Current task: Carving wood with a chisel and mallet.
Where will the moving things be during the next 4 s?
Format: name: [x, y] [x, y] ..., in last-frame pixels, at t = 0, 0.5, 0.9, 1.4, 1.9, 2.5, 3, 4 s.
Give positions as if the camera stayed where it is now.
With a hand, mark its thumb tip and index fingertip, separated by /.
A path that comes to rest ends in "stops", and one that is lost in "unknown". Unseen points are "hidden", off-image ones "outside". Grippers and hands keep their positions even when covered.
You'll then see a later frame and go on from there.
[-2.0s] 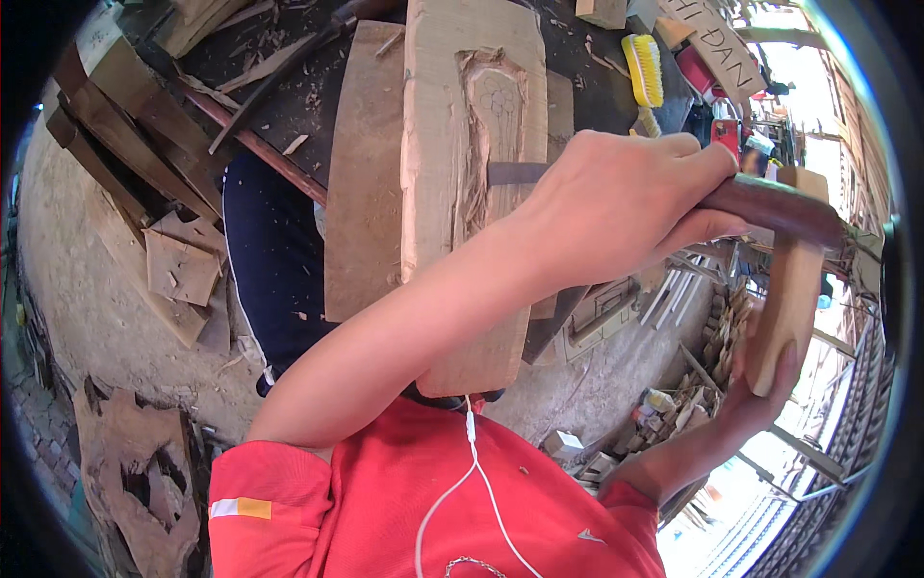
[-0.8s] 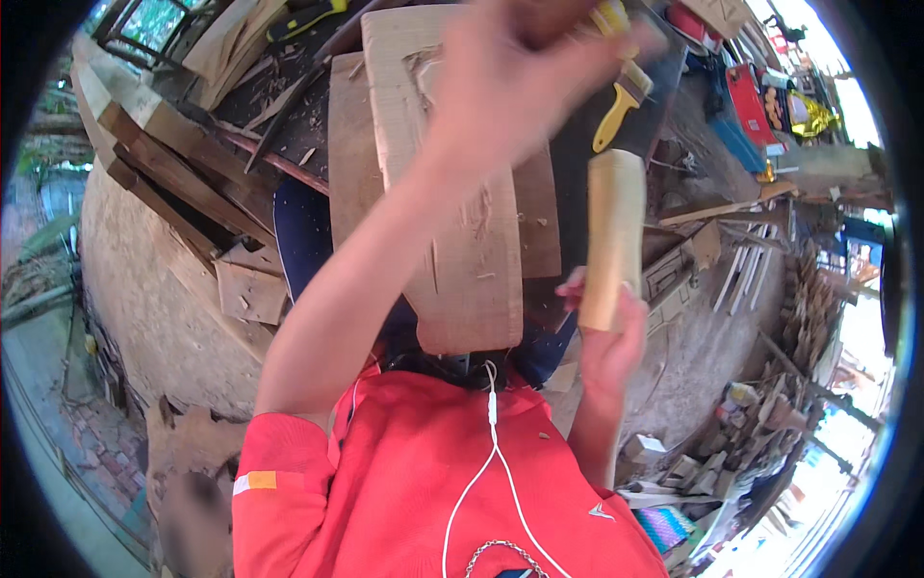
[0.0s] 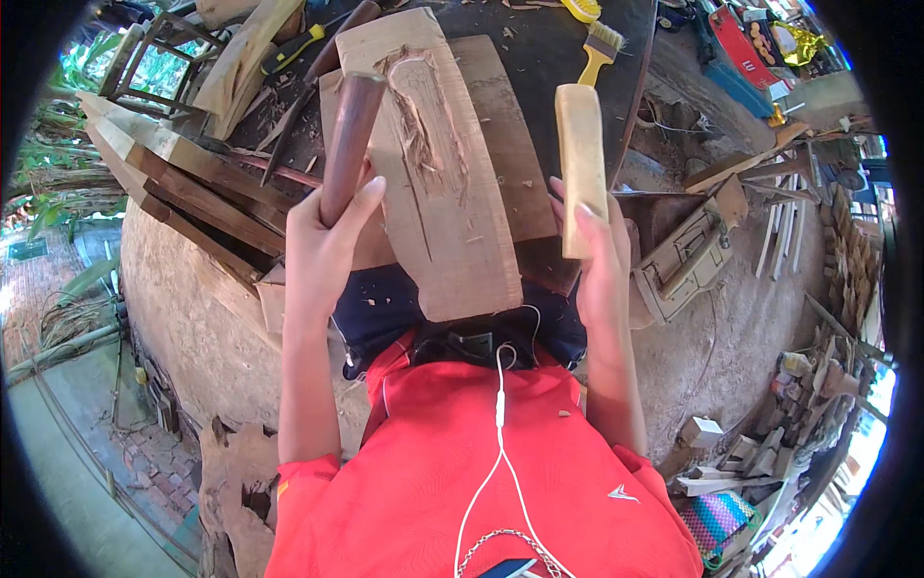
chisel with dark wooden handle: [344, 173] [318, 160] [574, 141] [564, 104] [562, 99] [559, 95] [545, 69] [543, 127]
pale wooden mallet: [582, 169] [485, 267] [676, 243] [712, 223] [719, 216] [708, 212] hidden [834, 200]
carved wooden block: [433, 162] [392, 180] [384, 179] stops
thin brown board: [439, 156] [425, 181] [392, 178] stops
left hand: [373, 185]/[368, 185] [344, 171]/[330, 175] [659, 164]/[605, 104] [650, 146]/[568, 100] [654, 142]/[575, 94] [649, 135]/[566, 91] [627, 103]/[540, 62] [616, 161]/[571, 130]
right hand: [586, 211]/[576, 184] [501, 323]/[499, 271] [671, 272]/[653, 223] [719, 258]/[703, 208] [705, 271]/[712, 185] [696, 268]/[697, 182] unknown

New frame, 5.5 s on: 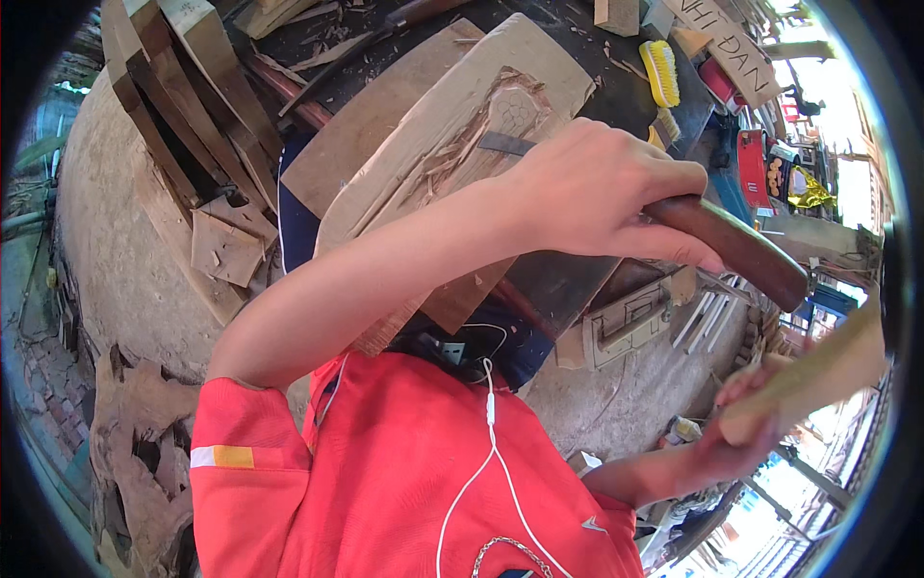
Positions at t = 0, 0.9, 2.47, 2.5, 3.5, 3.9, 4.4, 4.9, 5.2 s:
chisel with dark wooden handle: [650, 202] [643, 210] [617, 218] [616, 217] [559, 193] [568, 202] [591, 266] [593, 274] [608, 260]
pale wooden mallet: [811, 376] [810, 409] [799, 384] [798, 385] [635, 305] [633, 313] [654, 316] [680, 307] [708, 314]
left hand: [695, 276]/[664, 203] [669, 268]/[645, 201] [673, 280]/[631, 223] [671, 279]/[629, 222] [585, 229]/[569, 197] [591, 233]/[573, 198] [620, 319]/[599, 259] [618, 338]/[606, 269] [626, 327]/[616, 259]
right hand: [775, 423]/[797, 354] [748, 402]/[771, 343] [752, 395]/[754, 338] [751, 392]/[749, 334] [617, 338]/[617, 310] [612, 345]/[611, 319] [639, 348]/[628, 325] [660, 347]/[639, 313] [684, 365]/[668, 305]

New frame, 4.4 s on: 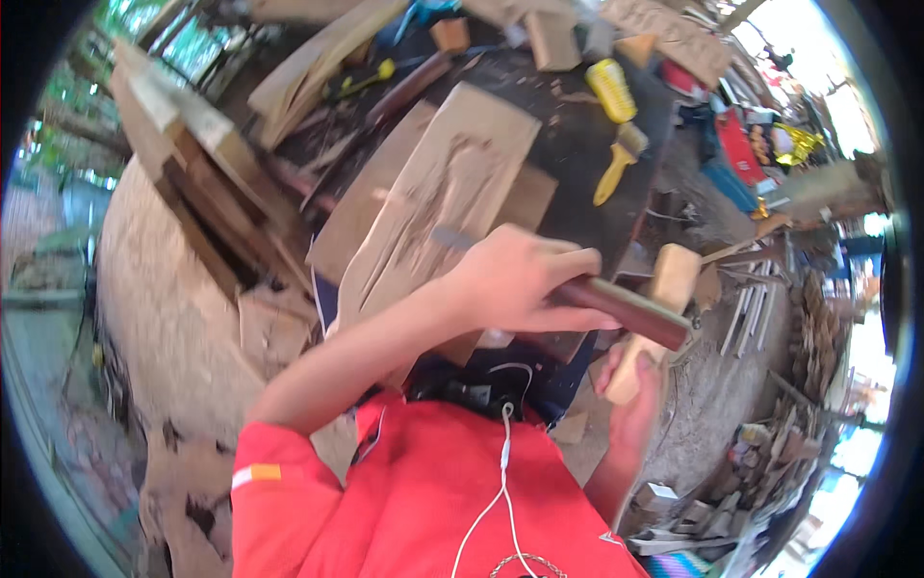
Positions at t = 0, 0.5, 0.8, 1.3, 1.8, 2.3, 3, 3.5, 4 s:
chisel with dark wooden handle: [566, 285] [562, 289] [570, 273] [571, 268] [592, 225] [589, 175] [563, 113] [559, 116] [570, 125]
pale wooden mallet: [654, 318] [671, 301] [695, 296] [717, 369] [706, 340] [709, 315] [798, 241] [882, 306] hidden
left hand: [602, 324]/[574, 278] [597, 338]/[574, 282] [600, 326]/[578, 270] [613, 304]/[571, 256] [637, 272]/[599, 226] [640, 221]/[584, 179] [609, 141]/[555, 124] [615, 140]/[557, 130] [625, 153]/[565, 137]
right hand: [645, 352]/[633, 334] [659, 343]/[636, 319] [679, 351]/[659, 302] [697, 419]/[720, 341] [692, 363]/[683, 330] [691, 345]/[683, 305] unknown

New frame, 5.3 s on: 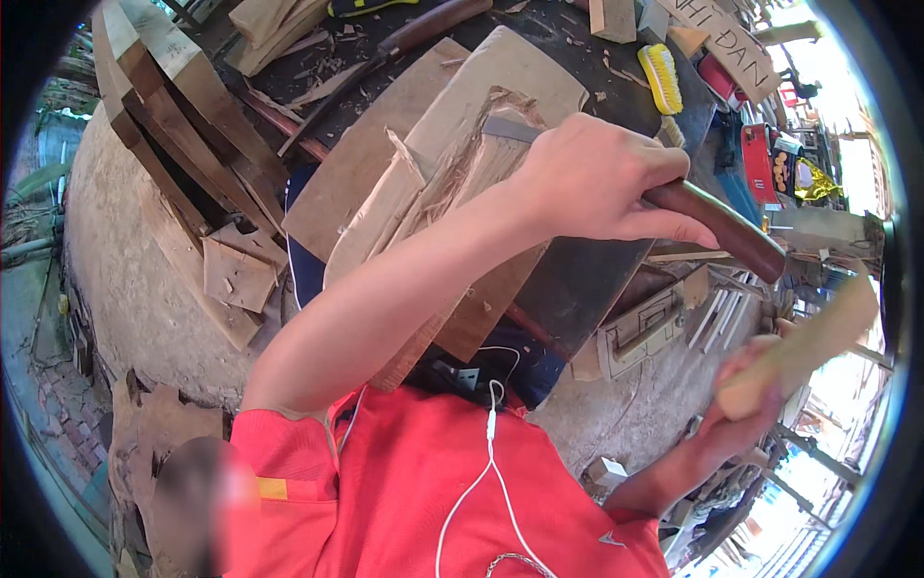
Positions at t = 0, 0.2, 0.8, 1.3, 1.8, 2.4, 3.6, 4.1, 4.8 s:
chisel with dark wooden handle: [642, 185] [606, 188] [597, 184] [583, 170] [577, 170] [566, 161] [581, 159] [572, 157] [561, 148]
pale wooden mallet: [801, 347] [719, 308] [747, 354] [711, 312] [680, 288] [666, 283] [719, 340] [716, 312] [663, 276]
left hand: [694, 251]/[644, 187] [665, 253]/[620, 197] [659, 245]/[611, 195] [646, 227]/[595, 181] [635, 173]/[599, 169] [621, 154]/[585, 161] [635, 163]/[600, 162] [627, 162]/[592, 160] [625, 150]/[591, 146]
right hand: [775, 391]/[780, 328] [728, 364]/[726, 320] [737, 366]/[725, 322] [712, 346]/[685, 306] [711, 331]/[688, 293] [698, 328]/[663, 297] [694, 333]/[672, 293] [699, 328]/[671, 292] [692, 313]/[660, 278]

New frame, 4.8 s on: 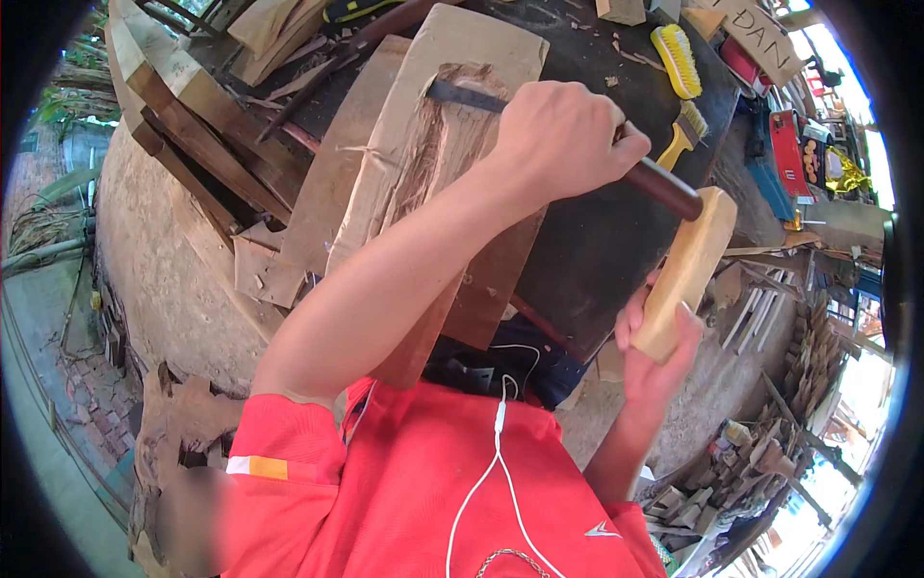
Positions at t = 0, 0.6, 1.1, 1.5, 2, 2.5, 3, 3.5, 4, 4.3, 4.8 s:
chisel with dark wooden handle: [572, 137] [558, 128] [581, 163] [414, 60] [319, 114] [504, 116] [676, 248] [676, 278] [666, 280] stops
pale wooden mallet: [686, 273] [671, 266] [705, 290] [657, 264] [553, 240] [614, 332] [663, 356] [683, 398] [667, 391] [663, 388] [702, 450]
carved wooden block: [433, 173] [433, 173] [433, 173] [433, 173] [423, 177] [577, 229] [620, 238] stops
thin brown board: [422, 188] [422, 188] [422, 188] [422, 188] [422, 188] [554, 238] [608, 239] stops
left hand: [638, 136]/[604, 134] [628, 135]/[591, 130] [647, 177]/[604, 171] [529, 88]/[452, 40] [353, 129]/[305, 151] [532, 145]/[490, 126] [712, 311]/[690, 247] [684, 355]/[682, 295] [671, 361]/[672, 300] [669, 361]/[669, 299] [704, 302]/[672, 286]
right hand: [716, 314]/[683, 275] [691, 297]/[655, 270] [711, 310]/[678, 282] [645, 297]/[620, 253] [534, 286]/[528, 241] [584, 373]/[589, 321] [641, 380]/[631, 339] [673, 412]/[662, 380] [652, 408]/[643, 373] [649, 405]/[640, 371] [679, 446]/[683, 408]

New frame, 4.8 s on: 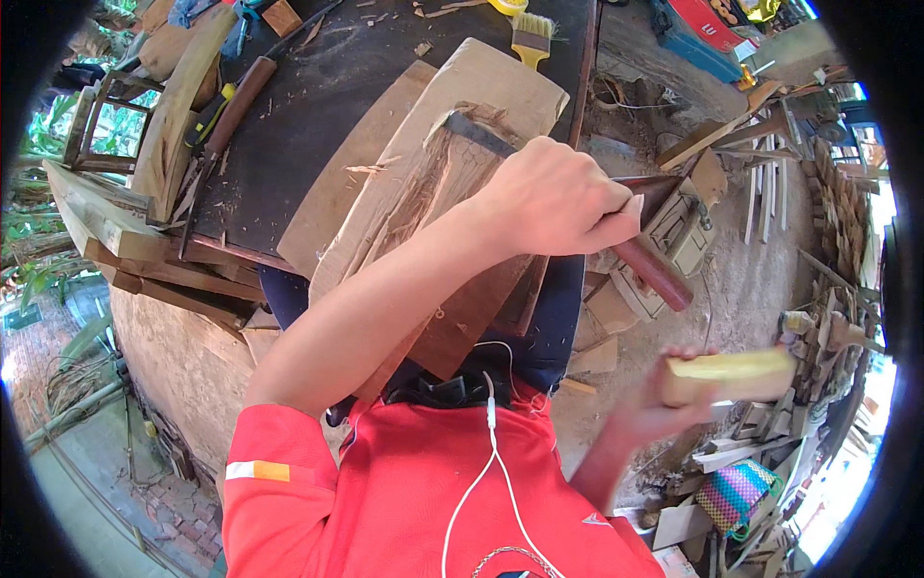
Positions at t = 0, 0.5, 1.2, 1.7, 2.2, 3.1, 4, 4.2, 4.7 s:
chisel with dark wooden handle: [577, 201] [564, 182] [551, 163] [538, 151] [564, 145] [570, 130] [583, 139] [575, 133] [551, 118]
pale wooden mallet: [728, 377] [666, 329] [704, 323] [667, 290] [666, 297] [651, 278] [709, 301] [739, 324] [719, 279]
left hand: [634, 211]/[592, 212] [614, 189]/[584, 188] [605, 168]/[577, 169] [598, 150]/[561, 155] [617, 140]/[581, 145] [635, 129]/[602, 132] [642, 138]/[609, 134] [630, 134]/[600, 130] [614, 120]/[581, 119]
right hand: [694, 383]/[689, 337] [656, 371]/[648, 331] [684, 337]/[666, 303] [677, 322]/[642, 294] [671, 320]/[638, 292] [656, 303]/[622, 279] [703, 341]/[696, 297] [713, 332]/[700, 284] [719, 303]/[691, 265]

